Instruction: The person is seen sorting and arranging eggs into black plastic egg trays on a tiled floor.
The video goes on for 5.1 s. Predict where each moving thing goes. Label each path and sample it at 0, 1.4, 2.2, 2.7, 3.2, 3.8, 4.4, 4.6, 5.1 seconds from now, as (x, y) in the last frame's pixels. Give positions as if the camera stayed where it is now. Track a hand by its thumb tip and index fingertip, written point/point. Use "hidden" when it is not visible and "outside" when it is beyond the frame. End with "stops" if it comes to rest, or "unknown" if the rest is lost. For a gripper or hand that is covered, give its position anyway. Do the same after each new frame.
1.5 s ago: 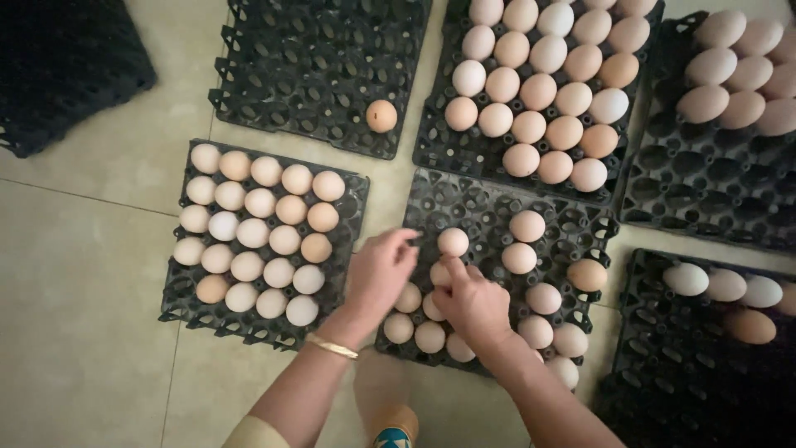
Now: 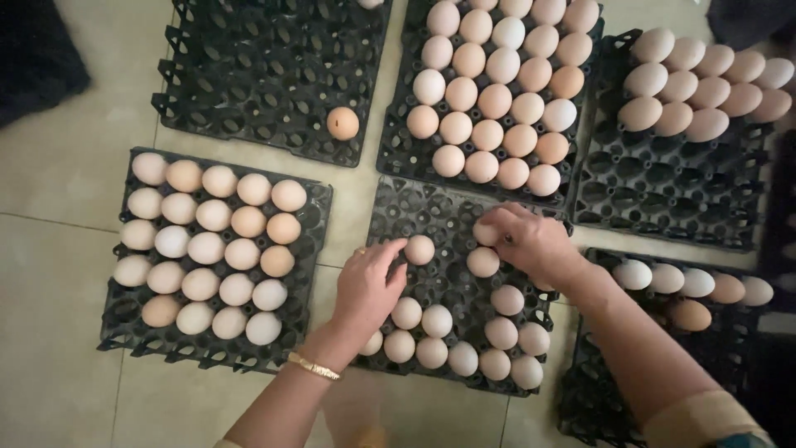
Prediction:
pale pink egg: (419, 250) (289, 309) (117, 309) stops
light beige egg: (488, 231) (438, 273) (163, 329) (132, 339) (102, 349) stops
pinkish egg: (483, 261) (468, 306) hidden hidden (140, 353) stops
light tan egg: (351, 311) (351, 311) (351, 311) (351, 311) (351, 311) (430, 317) (477, 334) hidden hidden
cream egg: (399, 346) (399, 346) (399, 346) (399, 346) (399, 346) (393, 342) (357, 329) (335, 331) (302, 340)
pale beige egg: (405, 312) (405, 312) (405, 312) (405, 312) (405, 312) (405, 312) (405, 312) (405, 312) (396, 326)
left hand: (402, 269)/(405, 241) (250, 314)/(282, 288) (98, 324)/(75, 307) (69, 360)/(66, 358) (194, 351)/(195, 352) (377, 371)/(381, 349) (348, 365)/(343, 322) (292, 336)/(317, 315) (251, 344)/(278, 322)
right hand: (494, 246)/(487, 221) (451, 293)/(435, 256) (148, 362)/(121, 325) (37, 378)/(31, 371) (354, 331)/(344, 305) (444, 325)/(429, 288) (495, 297)/(473, 301) (421, 318)/(417, 310) (405, 340)/(387, 303)

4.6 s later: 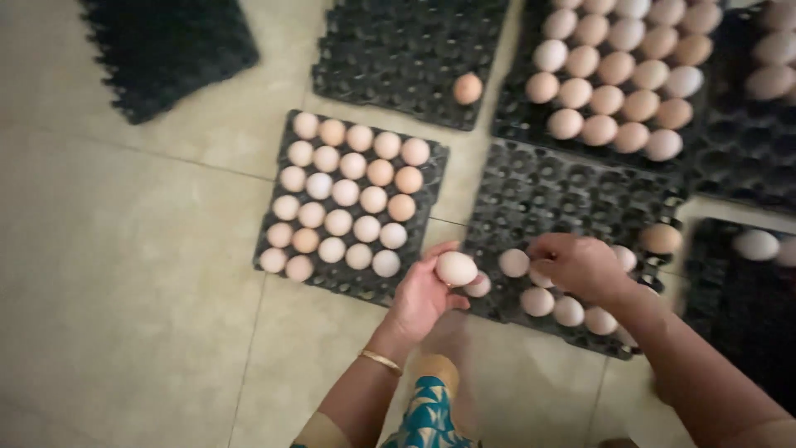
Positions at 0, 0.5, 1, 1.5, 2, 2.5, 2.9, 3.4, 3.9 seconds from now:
light tan egg: hidden hidden hidden (357, 303) (315, 299) (345, 287) (362, 285) (420, 284) (420, 284)
cream egg: (455, 268) (422, 274) (311, 287) (329, 276) stops
pale beige egg: (514, 263) (518, 264) (378, 287) (357, 284) stops
off-white egg: (541, 274) (541, 274) (541, 274) (541, 274) (541, 274) (541, 274) (541, 274) (547, 274) (655, 298)
left hand: (435, 255)/(454, 242) (395, 261)/(415, 248) (323, 292)/(301, 274) (307, 308)/(293, 279) (360, 316)/(332, 293) (377, 312)/(358, 295) (375, 318)/(366, 303) (433, 332)/(434, 317) (589, 317)/(593, 312)
right hand: (541, 262)/(536, 256) (533, 272)/(513, 242) (384, 306)/(370, 272) (410, 304)/(403, 287) (380, 328)/(366, 317) (384, 314)/(377, 289) (385, 322)/(369, 299) (563, 294)/(541, 267) (683, 307)/(657, 273)

